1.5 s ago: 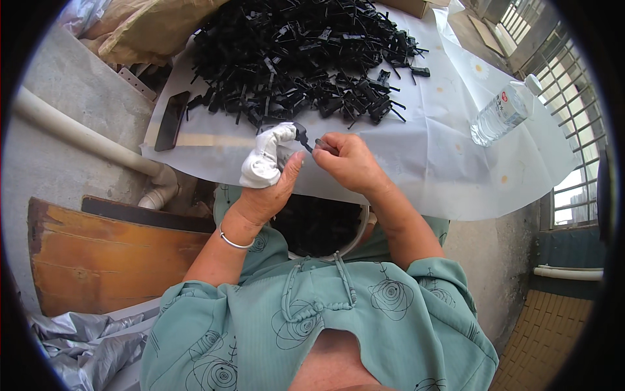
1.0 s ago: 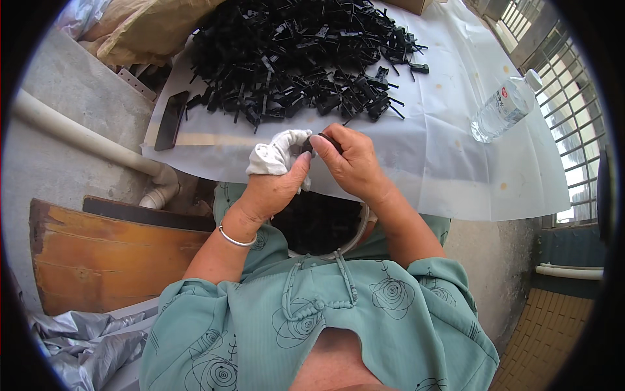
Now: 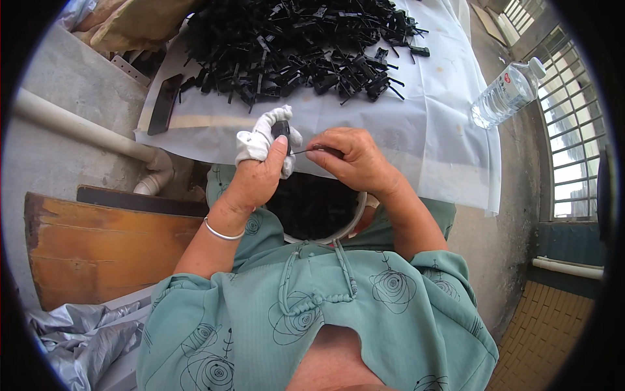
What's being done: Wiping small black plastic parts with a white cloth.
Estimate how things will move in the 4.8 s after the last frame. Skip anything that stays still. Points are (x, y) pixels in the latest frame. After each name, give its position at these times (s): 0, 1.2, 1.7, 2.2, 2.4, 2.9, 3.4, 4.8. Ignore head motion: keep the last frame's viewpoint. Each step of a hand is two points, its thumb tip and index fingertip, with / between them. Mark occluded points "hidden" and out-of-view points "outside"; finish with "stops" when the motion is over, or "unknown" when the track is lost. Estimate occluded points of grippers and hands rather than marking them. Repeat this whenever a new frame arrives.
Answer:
white cloth: (258, 141) (266, 199) (273, 200) (250, 187) (246, 175) (266, 180) (259, 170) (269, 151)
small thin metal tool: (317, 150) hidden hidden (296, 178) hidden hidden hidden hidden
small black plastic part: (281, 132) hidden hidden (269, 178) (279, 173) (301, 179) (294, 159) (291, 147)
left hand: (285, 135)/(289, 114) (288, 213)/(288, 209) (293, 207)/(285, 202) (274, 177)/(270, 171) (273, 169)/(273, 164) (299, 198)/(298, 176) (296, 172)/(296, 153) (299, 159)/(306, 139)
right hand: (313, 153)/(313, 148) (306, 167)/(319, 174) (298, 172)/(308, 175) (293, 189)/(298, 179) (283, 208)/(285, 193) (288, 210)/(298, 204) (304, 158)/(312, 166) (307, 150)/(314, 155)

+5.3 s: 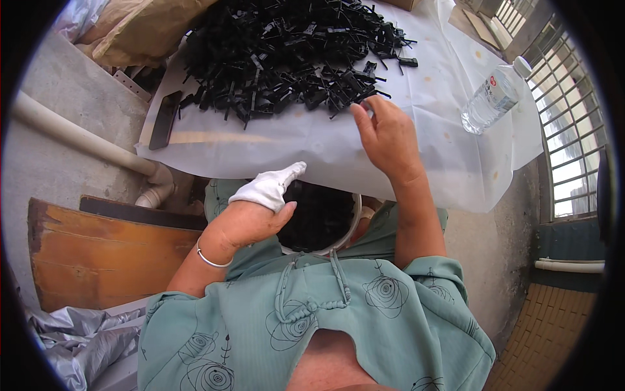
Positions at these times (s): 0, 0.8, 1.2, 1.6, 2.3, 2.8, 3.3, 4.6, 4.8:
white cloth: (268, 187) (272, 151) (282, 161) (269, 158) (258, 153) (272, 163) (270, 172) (263, 156) (267, 161)
small black plastic part: hidden (308, 133) (318, 168) (302, 151) (285, 147) (296, 159) (291, 166) hidden hidden
small black plastic part: hidden hidden (306, 127) (306, 127) (306, 127) (306, 127) (306, 127) (294, 148) (295, 151)
left hand: (292, 197)/(304, 169) (309, 149)/(303, 127) (313, 169)/(322, 152) (304, 165)/(302, 144) (290, 152)/(287, 133) (300, 171)/(308, 153) (294, 177)/(298, 158) (297, 161)/(296, 140) (297, 159)/(297, 136)
right hand: (358, 113)/(366, 117) (313, 156)/(319, 162) (306, 153)/(336, 147) (311, 155)/(320, 162) (312, 167)/(313, 162) (305, 156)/(314, 160) (296, 167)/(306, 172) (305, 150)/(312, 161) (301, 152)/(306, 166)

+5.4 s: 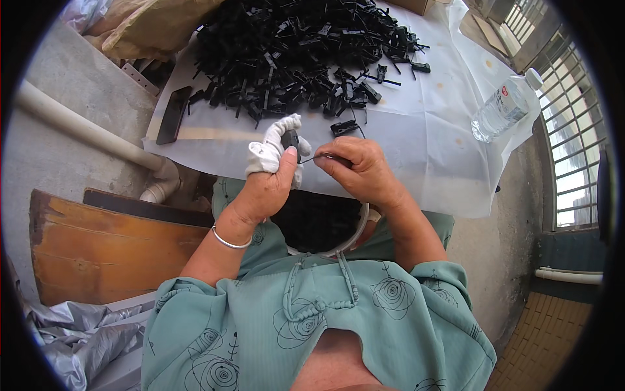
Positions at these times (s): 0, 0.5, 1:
white cloth: (269, 149) (284, 161) (268, 160)
small thin metal tool: (327, 157) (348, 137) (365, 121)
small black plastic part: (290, 142) (306, 154) (294, 157)
left hand: (297, 151)/(300, 127) (309, 163)/(314, 145) (301, 166)/(304, 147)
right hand: (319, 161)/(321, 157) (311, 159)/(319, 169) (362, 133)/(370, 137)

